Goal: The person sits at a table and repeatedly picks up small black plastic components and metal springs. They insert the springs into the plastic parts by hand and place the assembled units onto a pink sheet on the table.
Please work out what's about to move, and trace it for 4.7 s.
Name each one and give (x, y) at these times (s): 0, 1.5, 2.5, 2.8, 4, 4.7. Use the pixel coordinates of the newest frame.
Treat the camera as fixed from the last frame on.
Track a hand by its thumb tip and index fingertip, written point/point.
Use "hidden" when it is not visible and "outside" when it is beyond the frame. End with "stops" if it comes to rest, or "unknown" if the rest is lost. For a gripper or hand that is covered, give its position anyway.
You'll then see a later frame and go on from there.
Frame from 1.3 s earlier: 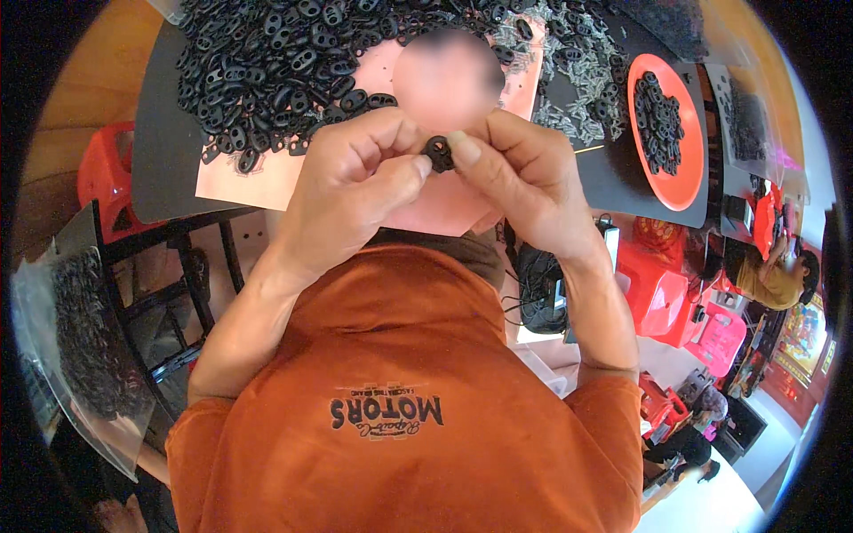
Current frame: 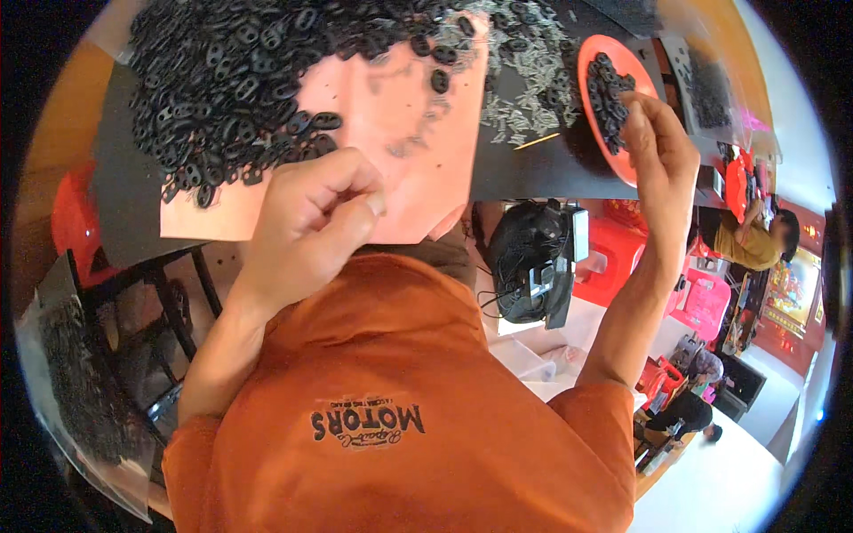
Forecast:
black oval plastic cord lock shell: hidden (363, 92) (368, 109) (370, 115) (374, 155) (371, 157)
left hand: (367, 202)/(362, 210) (378, 209)/(365, 219) (367, 199)/(357, 214) (371, 169)/(378, 185) (370, 170)/(372, 190) (369, 173)/(368, 189)
right hand: (633, 117)/(623, 105) (385, 102)/(380, 79) (340, 81)/(347, 63) (367, 93)/(350, 79) (389, 146)/(404, 168) (379, 160)/(392, 165)

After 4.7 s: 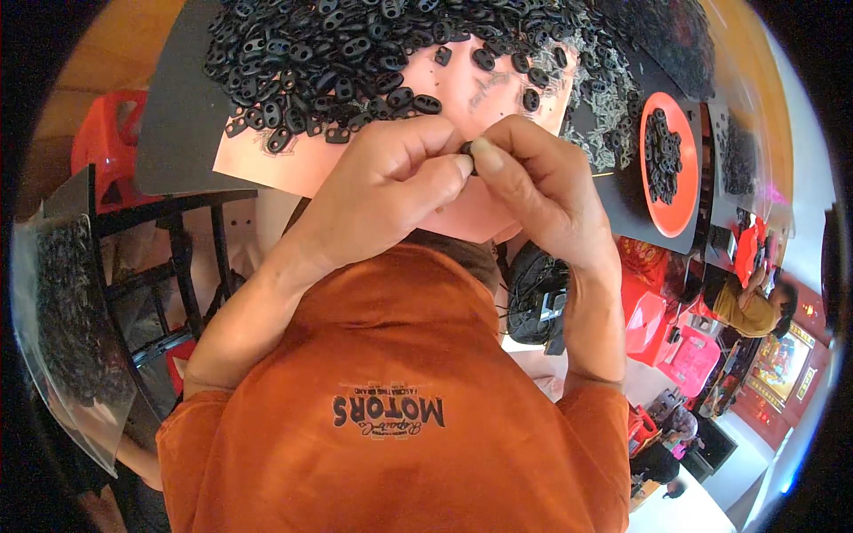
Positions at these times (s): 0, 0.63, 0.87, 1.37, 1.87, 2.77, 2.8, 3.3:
black oval plastic cord lock shell: (468, 151) hidden hidden hidden hidden hidden hidden (485, 212)
left hand: (465, 164)/(456, 180) (469, 179)/(458, 195) (466, 183)/(455, 199) (468, 183)/(454, 199) (465, 179)/(452, 194) (448, 157)/(458, 185) (448, 160)/(458, 188) (474, 207)/(465, 210)
right hand: (478, 155)/(481, 163) (511, 90)/(511, 77) (510, 101)/(504, 86) (473, 80)/(465, 61) (464, 73)/(474, 66) (465, 172)/(487, 171) (466, 171)/(488, 170) (487, 202)/(507, 189)

